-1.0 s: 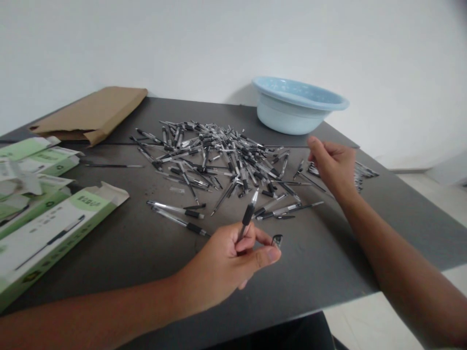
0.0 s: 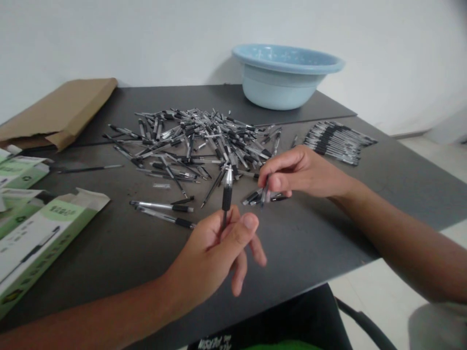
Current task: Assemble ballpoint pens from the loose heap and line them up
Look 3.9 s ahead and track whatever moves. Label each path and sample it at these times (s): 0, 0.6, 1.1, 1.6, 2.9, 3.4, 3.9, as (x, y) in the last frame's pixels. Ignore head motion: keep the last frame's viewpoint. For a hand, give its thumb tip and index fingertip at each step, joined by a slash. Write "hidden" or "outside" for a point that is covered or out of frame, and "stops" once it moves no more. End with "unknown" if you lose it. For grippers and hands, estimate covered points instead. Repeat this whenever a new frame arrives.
clear pen with black grip: (225, 214) (244, 237) (244, 235) (243, 226) (344, 87) (364, 121) (355, 131)
clear pen cap with black clip: (266, 193) (268, 180) (266, 188) (259, 192) (359, 21) (351, 119) hidden
left hand: (263, 214)/(240, 246) (248, 237)/(235, 299) (251, 235)/(234, 290) (242, 229)/(236, 278) (244, 221)/(265, 247) (257, 239)/(267, 273) (270, 267)/(267, 287)
right hand: (264, 193)/(256, 189) (268, 178)/(258, 164) (267, 187)/(257, 168) (262, 192)/(244, 179) (346, 64)/(326, 83) (365, 124)/(367, 120) (357, 128)/(359, 126)

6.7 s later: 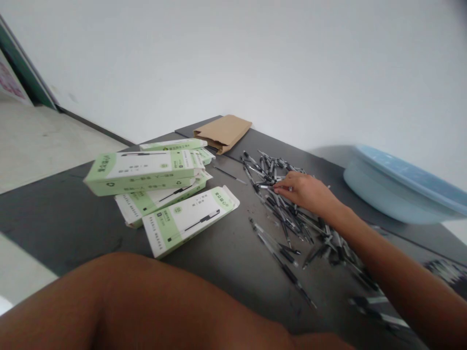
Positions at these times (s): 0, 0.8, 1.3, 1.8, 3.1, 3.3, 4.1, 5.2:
clear pen barrel with black grip: hidden (297, 185) (346, 249) outside outside outside outside outside
thin ink refill: hidden hidden hidden hidden hidden hidden (313, 199) outside
right hand: (278, 189)/(274, 189) (293, 189)/(287, 186) unknown

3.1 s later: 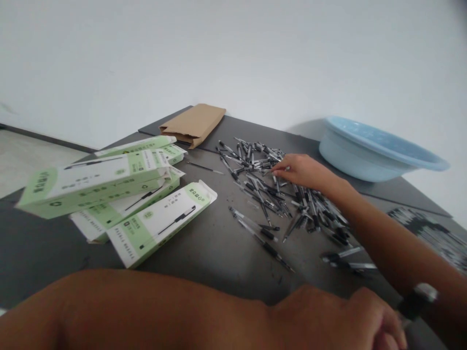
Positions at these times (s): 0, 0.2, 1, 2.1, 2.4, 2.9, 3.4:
clear pen barrel with black grip: (402, 319) (407, 330) (411, 339) (366, 298) (364, 302) (366, 302) (365, 297)
thin ink refill: hidden hidden (289, 178) outside outside outside (458, 261)
left hand: outside/(387, 339) outside/(392, 347) outside/(391, 349) (374, 314)/(377, 324) (375, 318)/(377, 329) (378, 319)/(376, 330) (378, 314)/(373, 320)
right hand: (276, 173)/(272, 173) (277, 177)/(281, 178) (285, 175)/(285, 179) outside outside outside (448, 267)/(426, 269)

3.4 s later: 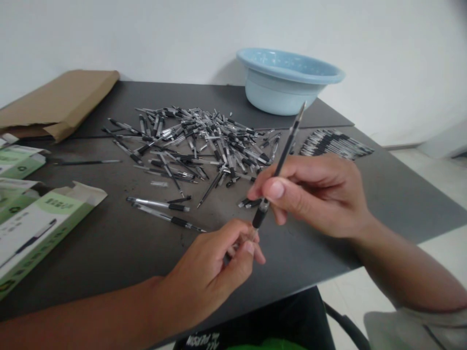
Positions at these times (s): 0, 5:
clear pen barrel with black grip: (252, 234) (286, 253)
thin ink refill: (274, 181) (292, 246)
left hand: (255, 246)/(259, 249) (281, 285)/(287, 247)
right hand: (264, 192)/(254, 200) (243, 182)/(235, 176)

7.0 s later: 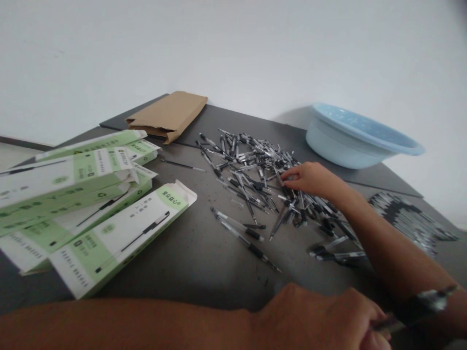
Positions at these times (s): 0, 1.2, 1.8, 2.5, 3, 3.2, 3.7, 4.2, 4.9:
clear pen barrel with black grip: (387, 326) (387, 329) (370, 310) (356, 293) (348, 286) (351, 289) (351, 293) stops
thin ink refill: (391, 323) (392, 327) (373, 306) (356, 290) (349, 283) (351, 286) (351, 290) stops
silver cone pen tip: hidden (278, 181) (337, 186) (372, 218) (392, 225) (405, 234) (412, 243) (402, 241) (403, 247)
left hand: (378, 348)/(365, 320) outside/(371, 330) (376, 343)/(384, 336) (359, 309)/(366, 319) (353, 301)/(360, 318) (354, 303)/(363, 323) (356, 308)/(365, 331) (359, 309)/(366, 326) (356, 311)/(364, 328)
right hand: (286, 182)/(280, 180) (282, 181)/(278, 182) (334, 178)/(341, 204) (374, 217)/(358, 210) (395, 225)/(383, 218) (407, 232)/(399, 228) (413, 232)/(391, 243) (410, 230)/(378, 238) (410, 233)/(378, 245)

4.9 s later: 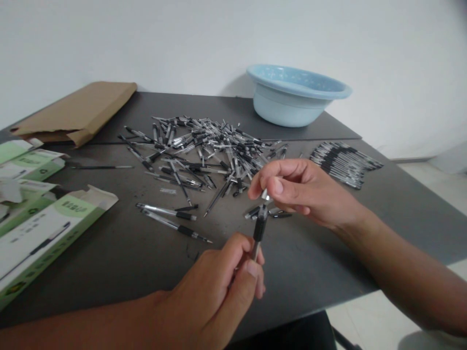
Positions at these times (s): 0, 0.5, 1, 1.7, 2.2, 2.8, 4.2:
silver cone pen tip: (266, 194) (264, 208) (274, 212) (257, 201) (255, 202) (262, 208) (260, 216)
left hand: (253, 263)/(264, 275) (252, 264)/(263, 278) (260, 267)/(267, 280) (258, 260)/(268, 264) (260, 259)/(268, 269) (258, 263)/(265, 272) (259, 260)/(266, 284)
right hand: (265, 179)/(252, 199) (258, 210)/(260, 203) (250, 233)/(272, 213) (272, 183)/(227, 208) (259, 203)/(220, 213) (266, 213)/(232, 215) (256, 234)/(245, 225)

